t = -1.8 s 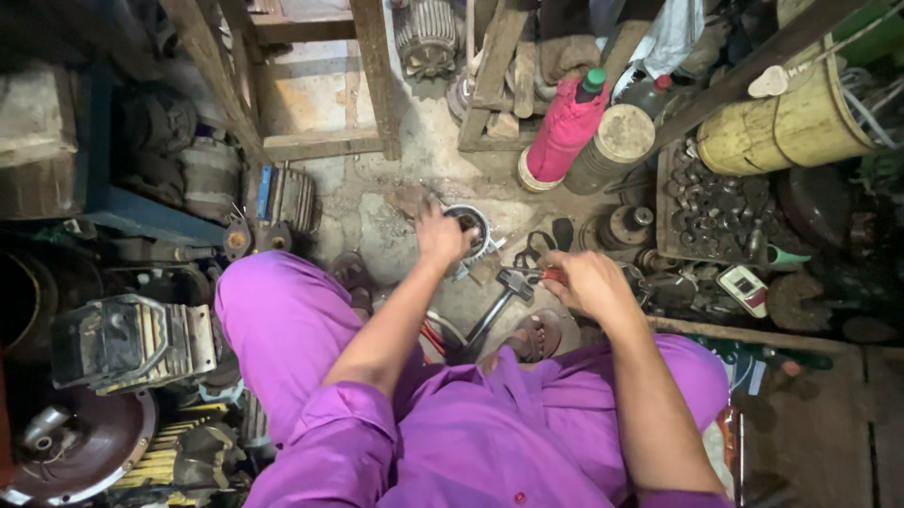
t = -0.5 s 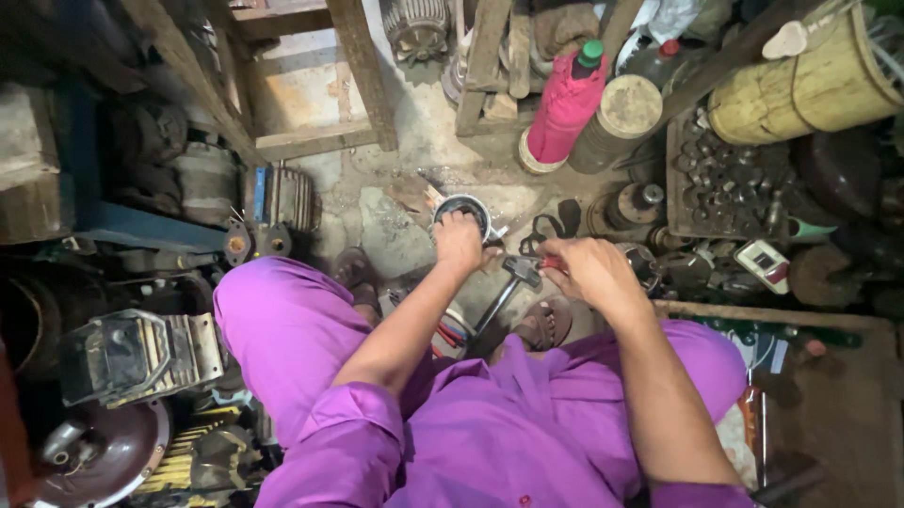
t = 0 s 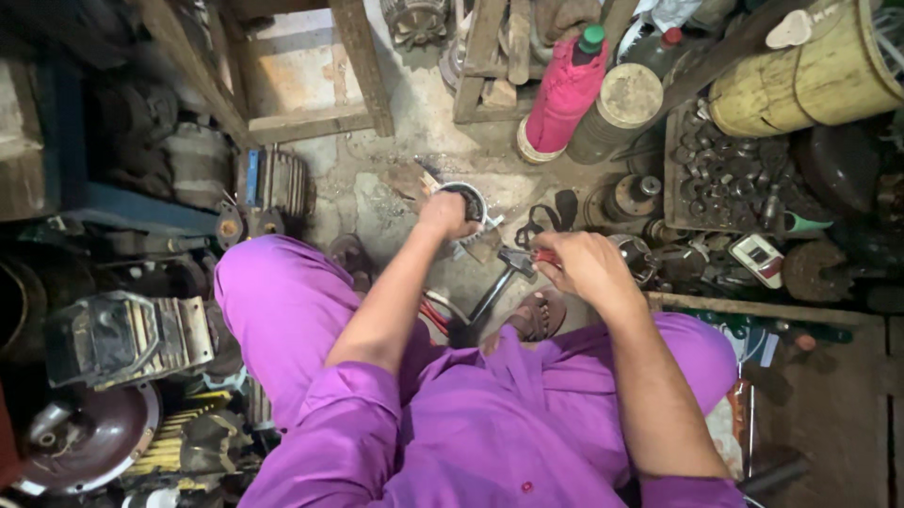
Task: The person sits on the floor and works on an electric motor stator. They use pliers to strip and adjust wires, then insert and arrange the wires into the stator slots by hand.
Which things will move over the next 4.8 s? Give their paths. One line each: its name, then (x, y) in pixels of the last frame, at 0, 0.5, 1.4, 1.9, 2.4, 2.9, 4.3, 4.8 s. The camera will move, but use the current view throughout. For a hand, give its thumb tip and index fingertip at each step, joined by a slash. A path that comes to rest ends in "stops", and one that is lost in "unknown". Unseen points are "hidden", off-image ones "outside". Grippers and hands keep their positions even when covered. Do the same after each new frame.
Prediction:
electric motor stator in metal housing: (460, 210) (461, 216) (442, 215) (433, 213) (434, 214) (431, 213) (473, 219) (473, 215)
red-handled screwdriver: (544, 257) (541, 250) hidden hidden hidden (495, 228) (564, 200) (553, 211)
left hand: (477, 231)/(455, 215) (453, 181)/(447, 166) (483, 253)/(446, 199) (480, 247)/(415, 204) (483, 251)/(417, 206) (477, 247)/(422, 200) unknown
right hand: (538, 269)/(536, 245) (539, 264)/(531, 244) (593, 159)/(589, 130) (563, 192)/(563, 193) (519, 214)/(517, 211) (513, 257)/(520, 265) (594, 232)/(599, 244) (591, 235)/(590, 235)

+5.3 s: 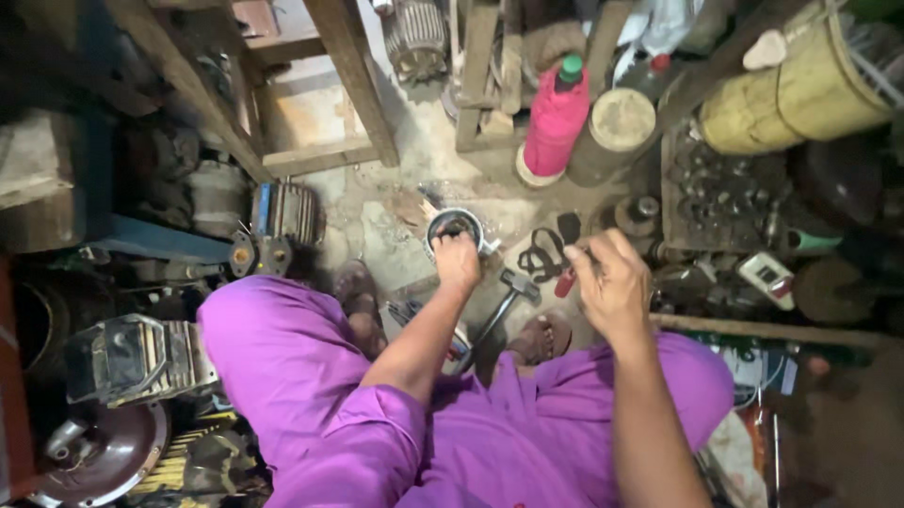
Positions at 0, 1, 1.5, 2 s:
electric motor stator in metal housing: (455, 234) (422, 313) (438, 243) (451, 224)
red-handled screwdriver: (568, 278) (485, 349) (519, 264) (534, 256)
left hand: (476, 251)/(466, 240) (427, 301)/(423, 293) (376, 295)/(406, 290) (444, 231)/(418, 220)
right hand: (570, 248)/(577, 248) (436, 326)/(435, 304) (449, 291)/(455, 262) (477, 281)/(471, 254)

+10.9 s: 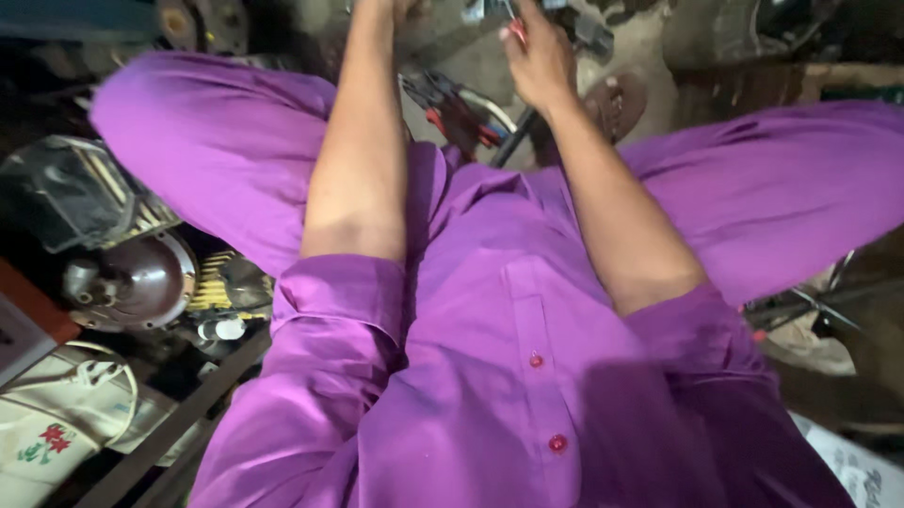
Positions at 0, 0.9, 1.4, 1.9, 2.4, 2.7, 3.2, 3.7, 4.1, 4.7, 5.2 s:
red-handled screwdriver: (516, 24) outside outside outside (485, 15) outside outside outside outside outside outside
right hand: (497, 24)/outside outside outside (443, 8)/(450, 6) (456, 10)/(470, 13) outside outside stops

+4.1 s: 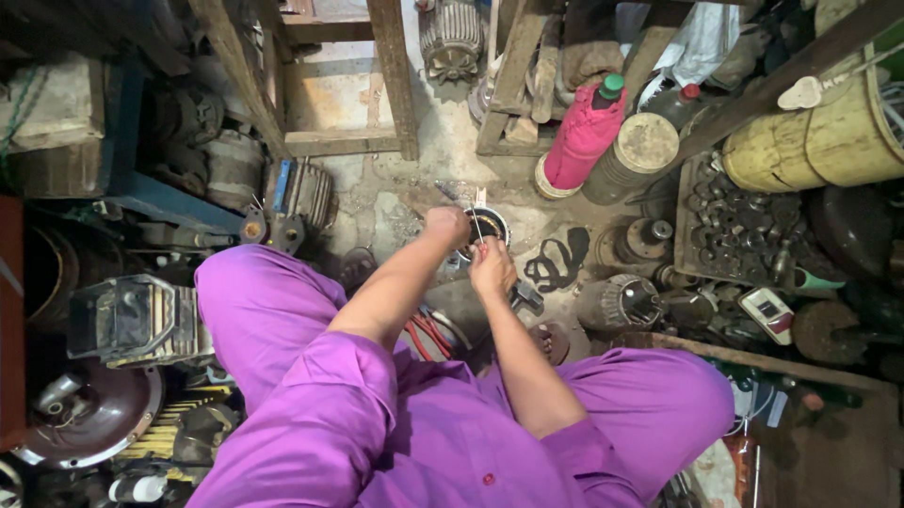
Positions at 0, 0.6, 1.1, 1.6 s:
left hand: (463, 235)/(460, 230) (465, 235)/(459, 248) (449, 247)/(439, 256) (426, 264)/(423, 265)

